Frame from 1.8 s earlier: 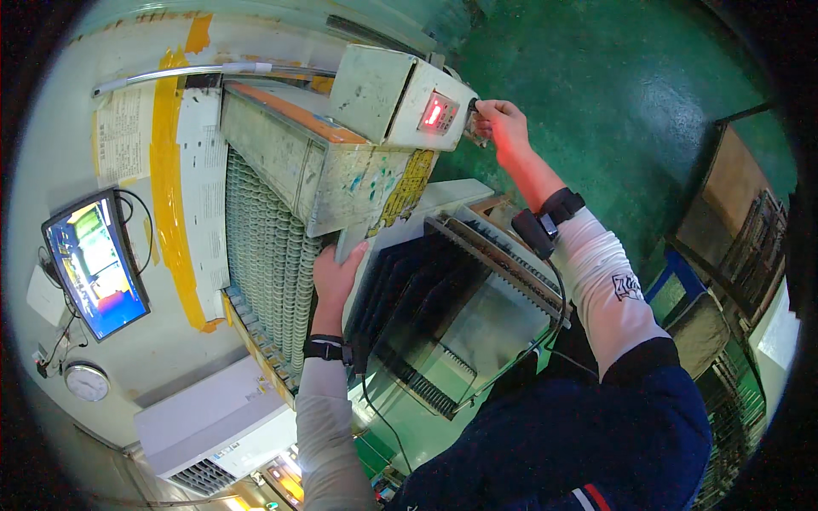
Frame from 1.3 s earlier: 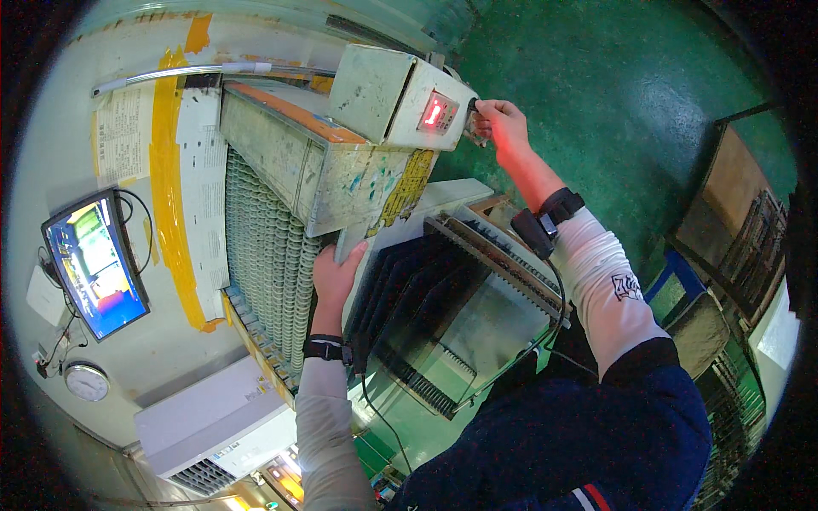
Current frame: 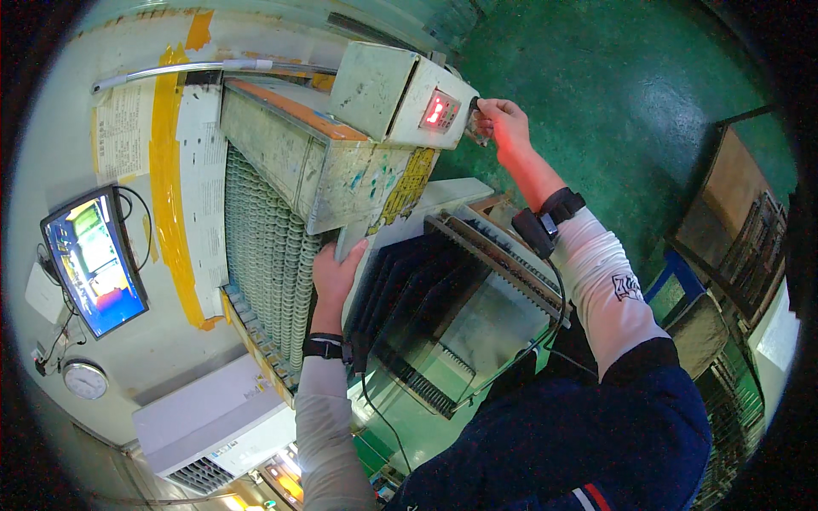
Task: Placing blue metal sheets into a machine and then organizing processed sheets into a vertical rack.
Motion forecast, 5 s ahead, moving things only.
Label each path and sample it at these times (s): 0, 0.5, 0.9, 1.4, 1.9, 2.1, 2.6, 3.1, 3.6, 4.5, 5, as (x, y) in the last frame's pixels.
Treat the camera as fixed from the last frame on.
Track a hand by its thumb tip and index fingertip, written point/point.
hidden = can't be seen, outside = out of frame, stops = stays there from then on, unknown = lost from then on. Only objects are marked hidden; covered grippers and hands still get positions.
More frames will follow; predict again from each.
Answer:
left hand: (361, 244)/(347, 250) (361, 244)/(348, 250) (362, 244)/(347, 250) (362, 244)/(347, 249) (362, 243)/(348, 247) (361, 244)/(348, 248) (361, 244)/(347, 250) (363, 241)/(348, 247) (368, 238)/(351, 242) (367, 271)/(339, 256) (420, 399)/(401, 391)
right hand: (480, 99)/(482, 106) (480, 99)/(483, 106) (479, 100)/(482, 105) (480, 100)/(482, 104) (481, 100)/(484, 104) (480, 101)/(483, 104) (484, 107)/(486, 113) (483, 146)/(485, 154) (447, 298)/(447, 280) (460, 357)/(437, 344) (460, 351)/(446, 344)

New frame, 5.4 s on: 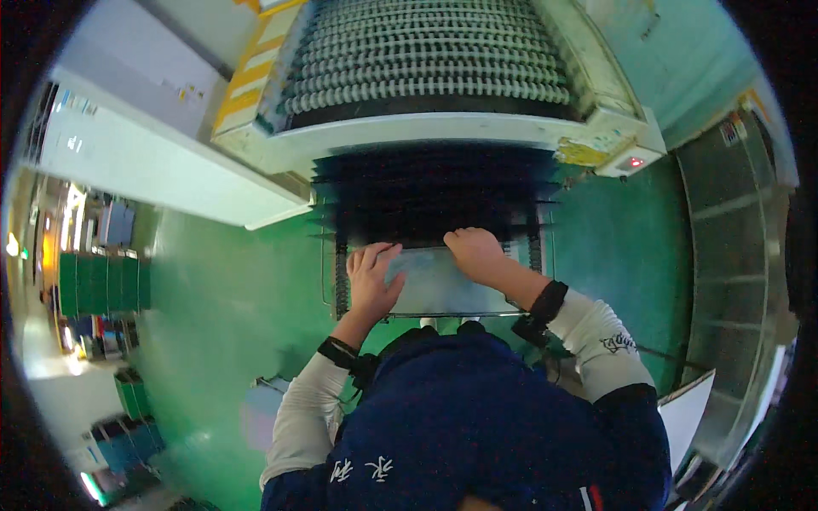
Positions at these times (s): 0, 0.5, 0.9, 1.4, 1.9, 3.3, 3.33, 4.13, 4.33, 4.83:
blue metal sheet: (432, 238) (428, 229) (402, 213) (464, 45) (409, 36) (318, 14) stops
left hand: (401, 276)/(397, 248) (327, 260)/(313, 246) (301, 267)/(297, 261) (331, 206)/(319, 207) (336, 200)/(323, 206) (333, 208)/(320, 211) stops
right hand: (457, 254)/(456, 248) (453, 246)/(458, 241) (499, 204)/(506, 188) (589, 99)/(582, 83) (461, 59)/(464, 64) (447, 239)/(442, 223) (448, 238)/(443, 223) (451, 232)/(453, 224) stops

